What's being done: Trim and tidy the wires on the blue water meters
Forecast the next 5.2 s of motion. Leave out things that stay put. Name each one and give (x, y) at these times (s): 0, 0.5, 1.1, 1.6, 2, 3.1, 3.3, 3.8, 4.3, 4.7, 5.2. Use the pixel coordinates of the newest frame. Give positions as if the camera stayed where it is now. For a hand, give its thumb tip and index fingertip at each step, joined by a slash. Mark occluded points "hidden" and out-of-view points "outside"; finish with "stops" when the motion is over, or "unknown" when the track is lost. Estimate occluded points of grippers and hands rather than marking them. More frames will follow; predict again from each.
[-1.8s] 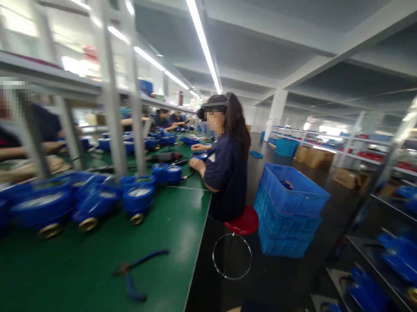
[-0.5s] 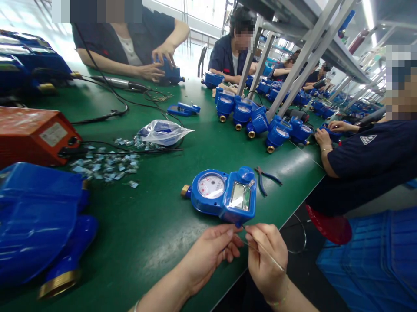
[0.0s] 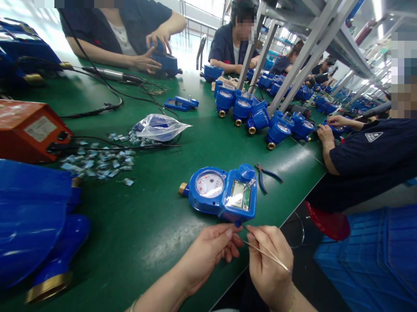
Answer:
blue water meter: (222, 193) (223, 194) (225, 192) (228, 180) (228, 177) (230, 174) (231, 174) (232, 173) (232, 175) (231, 181) (231, 181)
metal tweezers: (267, 253) (270, 228) (265, 226) (289, 225) (281, 201) (274, 195) (273, 194) (272, 194) (277, 208) (271, 208) (273, 221)
small blue plastic caps: hidden hidden hidden hidden hidden hidden hidden (241, 214) (240, 217) (238, 218) (236, 222)
left hand: (238, 231)/(244, 232) (240, 231)/(245, 234) (242, 226)/(245, 237) (238, 221)/(243, 224) (246, 198)/(249, 207) (250, 195)/(252, 206) (251, 195)/(252, 206) (248, 195)/(252, 206) (241, 195)/(252, 204) (242, 203)/(248, 204) (243, 206)/(249, 208)
right hand: (250, 240)/(246, 231) (258, 224)/(250, 231) (257, 223)/(250, 229) (276, 218)/(268, 215) (272, 197)/(265, 199) (266, 191)/(258, 197) (266, 189)/(259, 197) (265, 189)/(257, 198) (265, 203)/(257, 203) (258, 204)/(250, 203) (261, 218)/(252, 217)

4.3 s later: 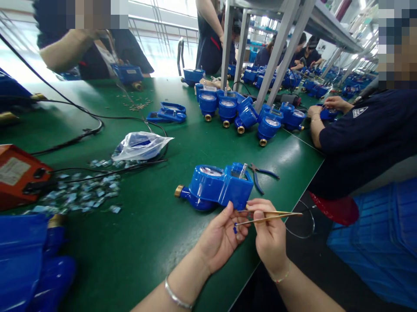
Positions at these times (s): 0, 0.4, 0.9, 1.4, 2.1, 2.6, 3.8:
blue water meter: (218, 188) (216, 196) (216, 196) (216, 196) (216, 196) (216, 196) (219, 225)
metal tweezers: (270, 216) (264, 218) (267, 231) (272, 231) (266, 234) (261, 228) (282, 223)
left hand: (233, 205)/(246, 213) (236, 213)/(242, 214) (237, 216)/(243, 218) (146, 260)/(165, 237) (147, 149)/(141, 149) (159, 123)/(158, 122) (219, 274)/(188, 223)
right hand: (258, 212)/(249, 213) (251, 215)/(242, 215) (255, 230)/(245, 230) (260, 232)/(254, 227) (258, 232)/(247, 229) (254, 226)/(243, 226) (272, 220)/(264, 216)

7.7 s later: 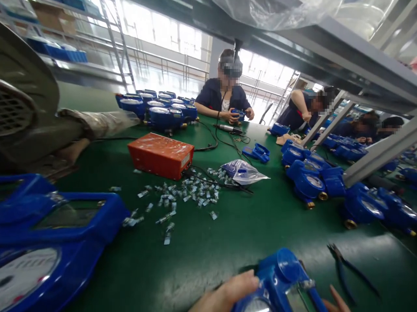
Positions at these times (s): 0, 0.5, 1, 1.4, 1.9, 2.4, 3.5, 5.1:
blue water meter: hidden (273, 293) (269, 288) (273, 292) (273, 298) (276, 302) (280, 299) (292, 305)
blue-handled cutting pliers: (347, 269) (343, 258) outside outside outside outside outside (341, 302)

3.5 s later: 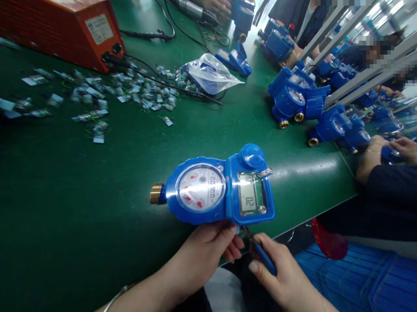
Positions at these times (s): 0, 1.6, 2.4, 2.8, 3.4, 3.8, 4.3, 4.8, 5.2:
blue water meter: (220, 189) (222, 188) (190, 216) (190, 216) (190, 209) (191, 209) (200, 214) (174, 206) (178, 210)
blue-handled cutting pliers: (258, 248) (267, 186) (250, 248) (270, 238) (256, 253) (253, 267) (254, 273) (251, 282) (238, 277)
left hand: (237, 225)/(242, 245) (220, 225)/(223, 196) unknown
right hand: (249, 264)/(248, 258) (276, 196)/(265, 178) (272, 293)/(246, 260) (285, 282)/(264, 242) (260, 301)/(244, 257) outside/(241, 269) outside/(240, 269) outside/(223, 288) outside/(212, 293)

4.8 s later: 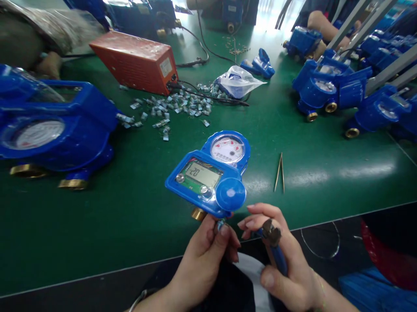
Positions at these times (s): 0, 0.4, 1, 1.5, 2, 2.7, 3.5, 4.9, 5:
blue water meter: (212, 176) (214, 180) (221, 183) (222, 185) (222, 184) (222, 187) (214, 184) (224, 169) (229, 168)
blue-handled cutting pliers: (274, 244) (261, 240) (255, 244) (256, 243) (254, 247) (287, 234) (249, 194) (289, 137) (289, 137)
left hand: (233, 225)/(235, 224) (214, 219)/(234, 237) (220, 226)/(222, 246) (214, 224)/(222, 251) (212, 224)/(220, 248) (222, 223)/(227, 251) (212, 261)/(192, 287) (226, 210)/(217, 161) (223, 212)/(222, 159)
right hand: (264, 285)/(248, 231) (259, 272)/(241, 238) (249, 266)/(250, 259) (247, 264)/(243, 253) (241, 261)/(241, 258) (268, 256)/(262, 226) (228, 217)/(239, 178) (277, 169)/(281, 164) (280, 175)/(279, 170)

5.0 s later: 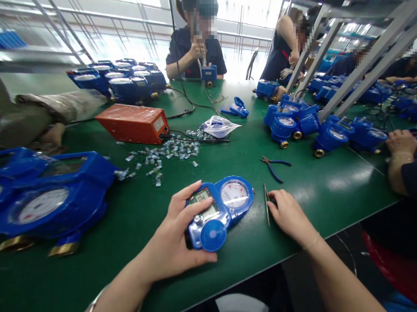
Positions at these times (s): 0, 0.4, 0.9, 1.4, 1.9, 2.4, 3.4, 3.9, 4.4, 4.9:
blue water meter: (218, 211) (218, 209) (217, 210) (211, 209) (206, 210) (205, 209) (204, 208) (205, 210) (202, 210) (201, 205)
metal tweezers: (267, 203) (271, 207) (262, 211) (237, 203) (231, 192) (225, 186) (228, 197) (220, 189) (231, 206) (221, 192)
left hand: (217, 254)/(212, 203) (213, 254)/(202, 196) (243, 247)/(248, 237) (244, 233)/(248, 229) (242, 233)/(248, 235) (244, 232)/(248, 237) (242, 230)/(249, 236) (238, 227)/(255, 226) (240, 229)/(253, 230) (239, 223)/(251, 227)
right hand: (271, 203)/(269, 198) (284, 211)/(281, 213) (264, 210)/(268, 208) (254, 206)/(251, 206) (247, 199)/(245, 200) (242, 196)/(237, 197) (243, 209)/(235, 211) (240, 194)/(236, 201) (245, 216)/(237, 219) (240, 200)/(233, 204)

